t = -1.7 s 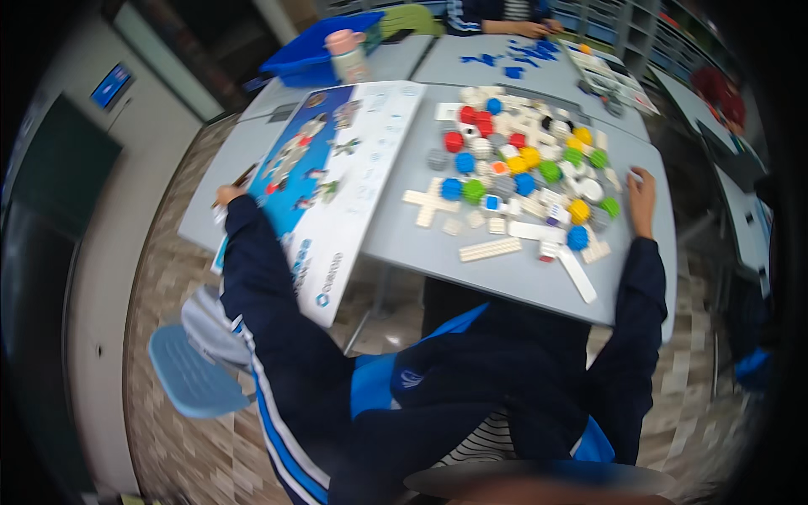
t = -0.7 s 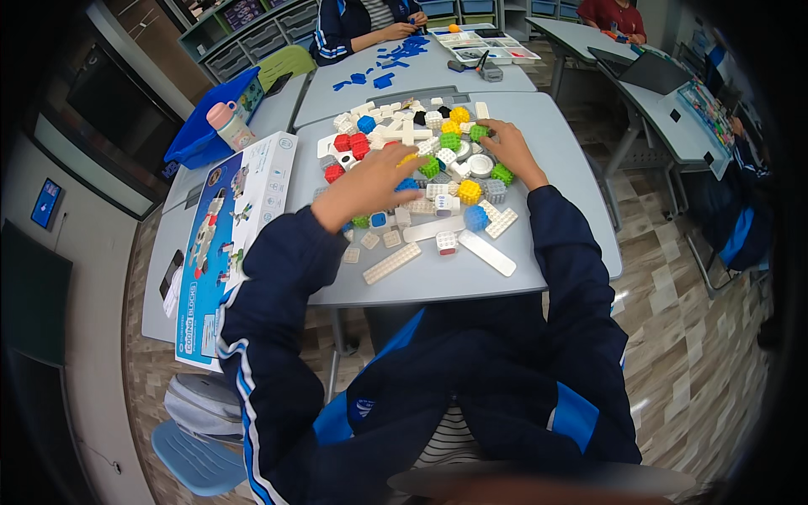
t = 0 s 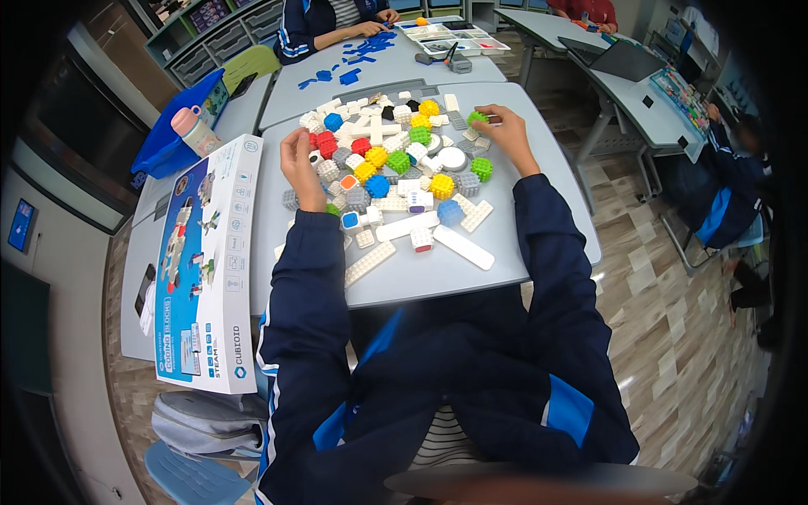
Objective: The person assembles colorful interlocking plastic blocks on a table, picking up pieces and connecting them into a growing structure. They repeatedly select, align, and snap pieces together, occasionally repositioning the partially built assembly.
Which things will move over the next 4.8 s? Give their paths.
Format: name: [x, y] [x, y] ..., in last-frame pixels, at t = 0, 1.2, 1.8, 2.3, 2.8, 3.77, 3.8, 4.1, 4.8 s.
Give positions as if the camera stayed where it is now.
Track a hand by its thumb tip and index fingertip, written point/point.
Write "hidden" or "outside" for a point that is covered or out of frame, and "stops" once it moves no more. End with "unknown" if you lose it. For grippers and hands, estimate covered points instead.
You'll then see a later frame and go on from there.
green studded block: [477, 120] [474, 131] [480, 128] [471, 130] [476, 130] [432, 134] [431, 134] [431, 130] [450, 124]
left hand: [303, 133]/[305, 128] [292, 138]/[293, 135] [302, 130]/[305, 132] [318, 134]/[320, 134] [316, 135]/[320, 132] [437, 144]/[420, 133] [437, 146]/[418, 136] [436, 147]/[415, 144] [436, 149]/[427, 144]
right hand: [471, 123]/[476, 109] [476, 130]/[477, 121] [476, 124]/[481, 117] [471, 130]/[471, 119] [474, 127]/[470, 116] [442, 129]/[432, 122] [438, 135]/[429, 126] [433, 138]/[429, 121] [445, 130]/[447, 111]

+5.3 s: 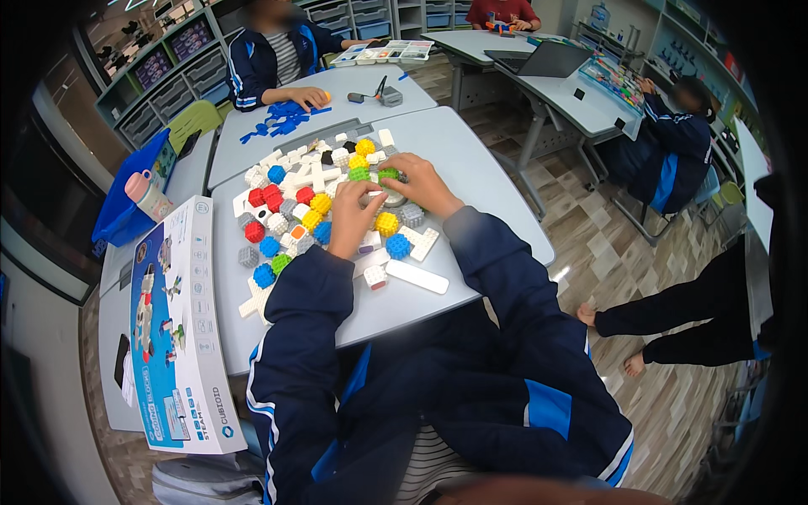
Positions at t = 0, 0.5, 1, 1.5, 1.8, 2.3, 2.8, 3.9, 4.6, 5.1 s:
left hand: [385, 198]/[378, 192] [391, 204]/[385, 196] [394, 206]/[388, 201] stops

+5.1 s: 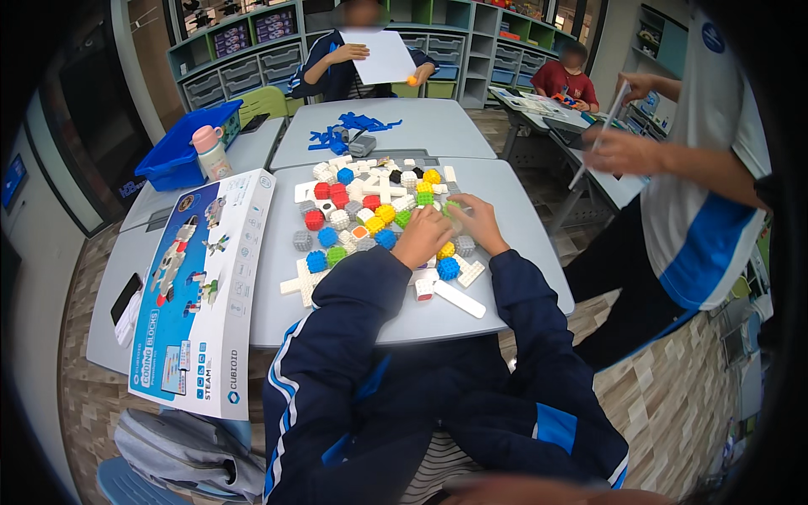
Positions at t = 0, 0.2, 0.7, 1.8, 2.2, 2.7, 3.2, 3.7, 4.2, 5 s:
green studded block: [451, 207] [452, 208] [459, 211] [471, 212] [471, 212] [469, 212] [461, 215] [461, 213] [462, 214] [458, 207]
left hand: [452, 234]/[448, 230] [452, 234]/[447, 230] [455, 231]/[452, 227] [466, 225]/[460, 224] [466, 227]/[460, 223] [300, 109]/[304, 111] [120, 187]/[119, 187] [120, 186]/[120, 187] [82, 155]/[81, 155] [424, 221]/[418, 183]
right hand: [450, 208]/[450, 199] [450, 208]/[451, 200] [459, 210]/[459, 202] [473, 207]/[473, 201] [474, 208]/[474, 202] [472, 207]/[473, 201] [462, 211]/[464, 205] [456, 211]/[458, 205] [464, 211]/[464, 203] [459, 207]/[460, 198]

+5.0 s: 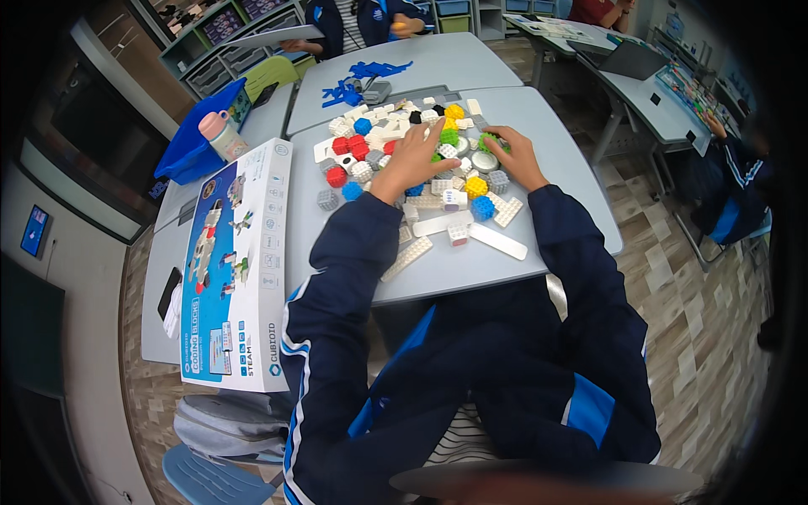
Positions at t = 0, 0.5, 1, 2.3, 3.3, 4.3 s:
left hand: [451, 160]/[439, 121] [457, 154]/[446, 135] [452, 154]/[442, 135] [463, 143]/[452, 141] [443, 133]/[443, 145] [436, 132]/[441, 150]
right hand: [487, 141]/[487, 132] [481, 136]/[481, 124] [487, 136]/[486, 124] [469, 137]/[477, 161] [466, 156]/[463, 147] [464, 155]/[462, 147]

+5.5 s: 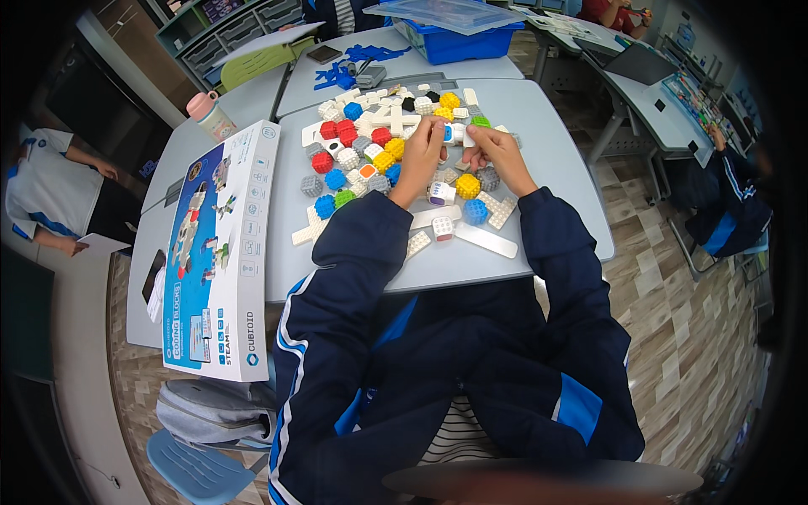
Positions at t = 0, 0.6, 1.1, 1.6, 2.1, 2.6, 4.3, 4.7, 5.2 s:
white block with blue face and round joint: [453, 133] [443, 143] [449, 137] [457, 135] [473, 141] [481, 139] [464, 141] [451, 132] [461, 124]
left hand: [439, 121]/[448, 130] [431, 122]/[440, 142] [435, 119]/[442, 132] [454, 128]/[456, 130] [468, 151]/[470, 127] [462, 153]/[474, 131] [459, 146]/[456, 127] [438, 122]/[437, 126] [438, 122]/[431, 113]
right hand: [469, 131]/[463, 148] [463, 158]/[448, 135] [459, 159]/[459, 124] [466, 140]/[478, 141] [482, 122]/[486, 156] [488, 116]/[492, 144] [476, 134]/[481, 145] [468, 148]/[466, 123] [474, 145]/[478, 123]

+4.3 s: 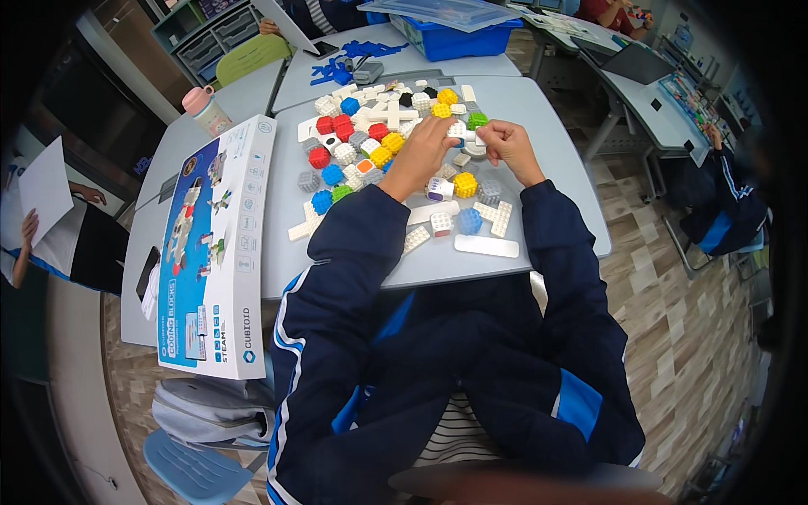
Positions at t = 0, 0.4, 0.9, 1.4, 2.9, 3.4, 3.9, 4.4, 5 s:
white block with blue face and round joint: [462, 136] [449, 128] [459, 120] [457, 131] [478, 122] [494, 117] [494, 117] [513, 110] [515, 112]
left hand: [457, 141]/[454, 122] [436, 118]/[435, 122] [436, 118]/[429, 109] [415, 156]/[403, 136] [457, 161]/[457, 153] [460, 168]/[460, 162] [476, 177]/[474, 164] [494, 152]/[487, 138] [483, 163]/[479, 145]
right hand: [474, 130]/[479, 141] [466, 144]/[464, 119] [471, 141]/[475, 120] [467, 149]/[473, 128] [470, 137]/[483, 113] [481, 128]/[495, 105] [479, 127]/[494, 105] [496, 117]/[515, 99] [499, 117]/[518, 100]

